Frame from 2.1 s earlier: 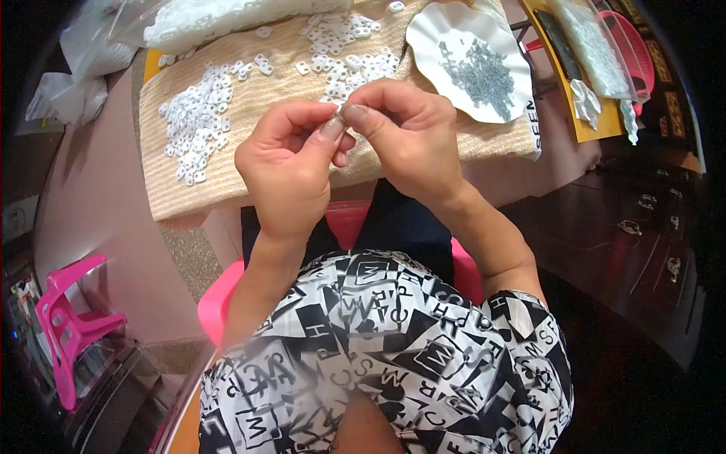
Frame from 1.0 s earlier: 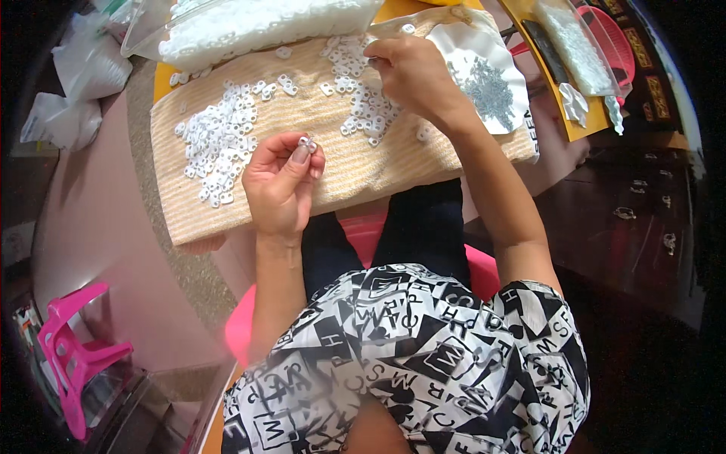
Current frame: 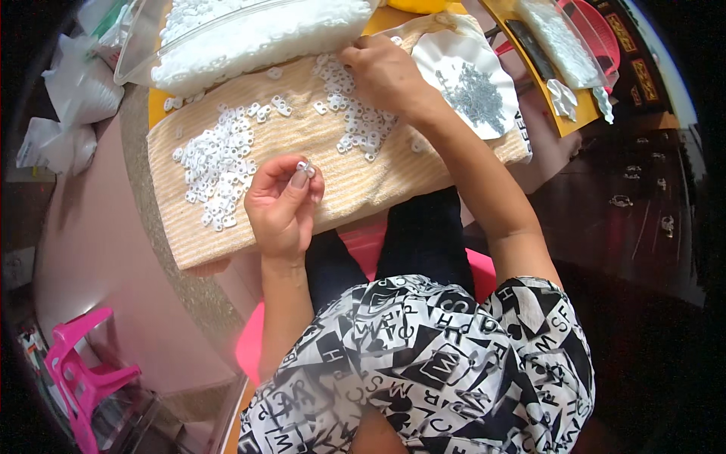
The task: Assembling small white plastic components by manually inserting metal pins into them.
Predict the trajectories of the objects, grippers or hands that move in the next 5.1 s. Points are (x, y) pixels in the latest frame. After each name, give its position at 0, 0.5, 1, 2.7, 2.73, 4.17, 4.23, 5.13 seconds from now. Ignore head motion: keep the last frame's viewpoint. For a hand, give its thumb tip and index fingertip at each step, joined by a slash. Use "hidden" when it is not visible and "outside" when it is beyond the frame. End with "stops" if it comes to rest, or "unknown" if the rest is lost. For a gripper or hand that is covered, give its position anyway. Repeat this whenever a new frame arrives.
small white plastic insert: (305, 169) (306, 165) (314, 165) (359, 186) (360, 186) (365, 181) (363, 181) (376, 212)
white plastic two-hole housing: hidden hidden (350, 87) (381, 170) (381, 170) (372, 167) (371, 168) (378, 202)
tiny metal spring pin: (310, 166) (311, 162) (319, 161) (364, 180) (365, 180) hidden hidden hidden
left hand: (303, 175)/(300, 160) (302, 173)/(301, 157) (309, 172)/(308, 156) (355, 192)/(353, 173) (355, 192)/(353, 173) (359, 187)/(356, 171) (359, 188)/(356, 171) (386, 221)/(378, 183)
right hand: (359, 70)/(352, 62) (351, 69)/(345, 63) (354, 92)/(356, 85) (393, 173)/(375, 158) (394, 174)/(374, 161) (382, 172)/(372, 159) (381, 172)/(371, 159) (390, 200)/(391, 193)

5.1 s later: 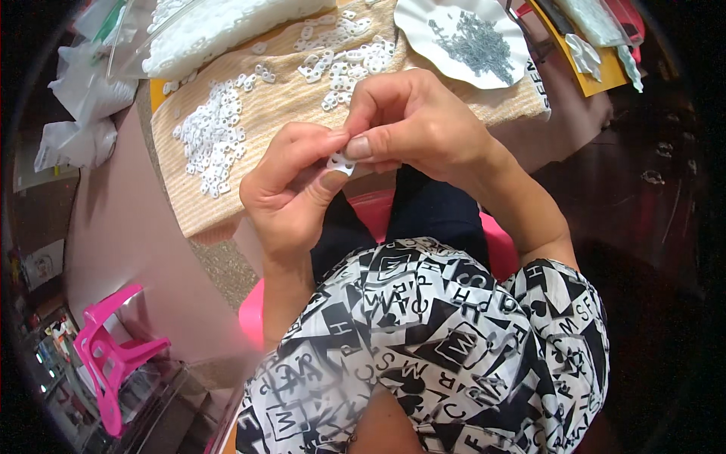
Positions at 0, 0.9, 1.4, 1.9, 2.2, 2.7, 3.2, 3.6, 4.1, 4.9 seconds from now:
small white plastic insert: (339, 167) (337, 169) (321, 161) (327, 170) (333, 174) (318, 136) (327, 115) hidden hidden hidden
white plastic two-hole housing: (341, 157) (336, 160) (325, 148) (327, 161) (333, 165) (318, 124) (328, 105) hidden hidden hidden
left hand: (351, 177)/(339, 136) (352, 167)/(335, 147) (330, 171)/(311, 140) (335, 174)/(313, 144) (341, 173)/(320, 153) (323, 147)/(303, 115) (318, 135)/(299, 105) (291, 120)/(283, 104) (334, 75)/(332, 72) (290, 93)/(295, 85)
right hand: (353, 153)/(357, 146) (348, 155)/(350, 151) (339, 172)/(327, 142) (359, 164)/(338, 148) (355, 173)/(337, 152) (347, 141)/(333, 120) (347, 110)/(341, 89) outside (453, 44)/(445, 36) (460, 25)/(455, 21)

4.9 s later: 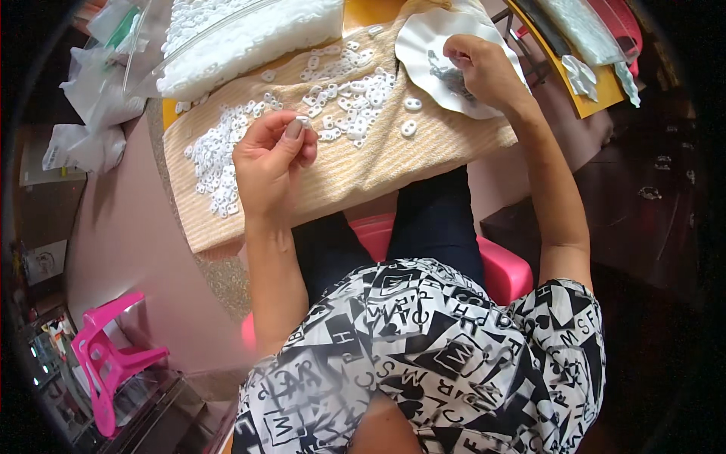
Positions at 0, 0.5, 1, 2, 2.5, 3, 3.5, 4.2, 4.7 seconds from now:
small white plastic insert: (303, 121) (302, 142) (315, 151) (306, 157) (310, 159) (313, 152) (313, 151) (312, 153) (310, 156)
left hand: (297, 125)/(301, 116) (298, 149)/(294, 131) (306, 152)/(305, 138) (301, 160)/(303, 144) (303, 161)/(306, 143) (306, 158)/(309, 139) (307, 154)/(309, 138) unknown

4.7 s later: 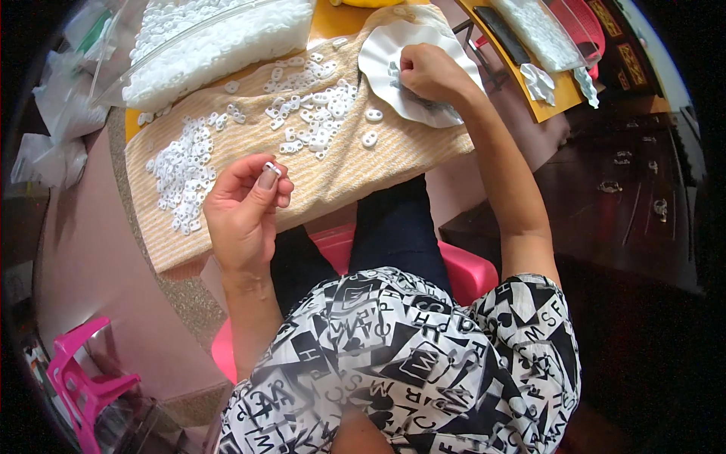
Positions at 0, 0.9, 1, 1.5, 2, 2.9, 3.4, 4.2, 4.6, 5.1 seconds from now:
small white plastic insert: (273, 168) (279, 169) (278, 170) (282, 169) (282, 175) (235, 166) (247, 167) (282, 184) (282, 182) (283, 193)
white plastic two-hole housing: hidden hidden hidden hidden hidden hidden hidden (298, 163) (294, 166) (287, 181)
tiny metal spring pin: hidden (283, 160) (282, 161) (283, 162) (283, 170) (239, 162) (251, 163) (287, 178) (288, 176) hidden
left hand: (268, 173)/(270, 157) (275, 179)/(274, 156) (276, 180)/(270, 159) (280, 178)/(274, 162) (287, 177)/(283, 171) (235, 172)/(231, 158) (247, 175)/(244, 159) (280, 192)/(278, 172) (279, 192)/(277, 172) (284, 200)/(273, 176)
right hand: (406, 70)/(408, 70) (290, 149)/(286, 157) (292, 146)/(286, 158) (292, 150)/(287, 157) (289, 166)/(287, 172) (344, 82)/(341, 82) (329, 92)/(329, 85) (307, 163)/(297, 153) (304, 169)/(296, 156) (297, 179)/(286, 170)

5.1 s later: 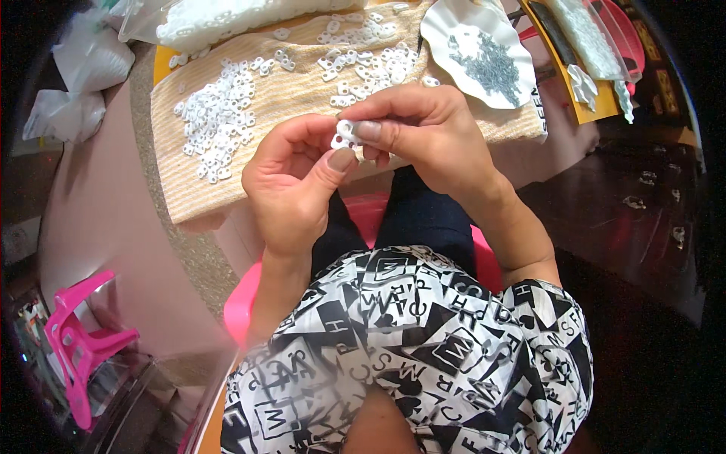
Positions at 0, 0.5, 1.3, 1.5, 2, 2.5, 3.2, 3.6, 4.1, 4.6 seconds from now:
small white plastic insert: (341, 142) (354, 166) (361, 169) (348, 157) (338, 161) (350, 171) (345, 156) (338, 126) hidden hidden
white plastic two-hole housing: (348, 129) (358, 153) (362, 159) (347, 144) (337, 149) (346, 159) (344, 148) (334, 115) hidden hidden
left hand: (343, 149)/(332, 122) (366, 177)/(365, 133) (377, 175)/(367, 142) (358, 166)/(345, 127) (344, 182)/(323, 131) (353, 178)/(331, 145) (353, 159)/(331, 136) (342, 143)/(325, 105) (343, 133)/(325, 94) (356, 136)/(350, 127)
right hand: (361, 129)/(348, 118) (367, 155)/(367, 128) (370, 162)/(370, 140) (361, 143)/(359, 130) (359, 165)/(353, 137) (372, 172)/(360, 151) (372, 156)/(362, 141) (357, 130)/(349, 111) (413, 40)/(410, 20) outside

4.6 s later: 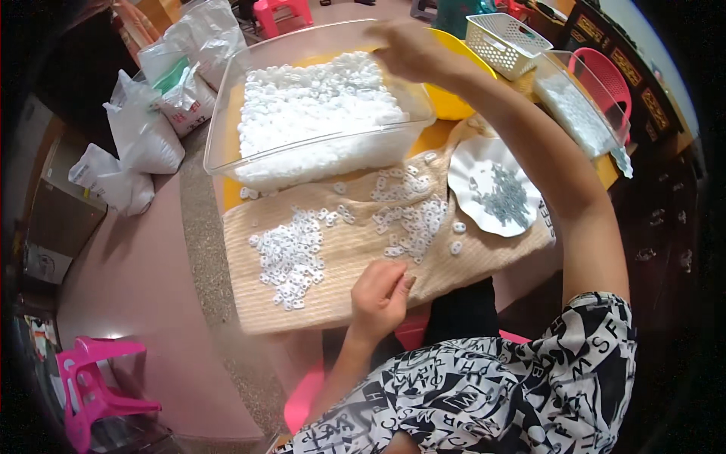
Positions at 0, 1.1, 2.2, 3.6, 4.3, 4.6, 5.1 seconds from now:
small white plastic insert: hidden hidden hidden hidden (391, 252) (402, 261) (407, 265)
left hand: (408, 277)/(404, 270) (407, 276)/(405, 268) (346, 219)/(346, 204) (410, 245)/(413, 242) (386, 259)/(388, 243) (397, 271)/(397, 252) (410, 270)/(403, 261)
right hand: (378, 55)/(372, 41) (316, 52)/(320, 43) (382, 198)/(376, 182) (487, 193)/(485, 192) (500, 167)/(498, 163) (489, 194)/(480, 190) (420, 262)/(411, 260)

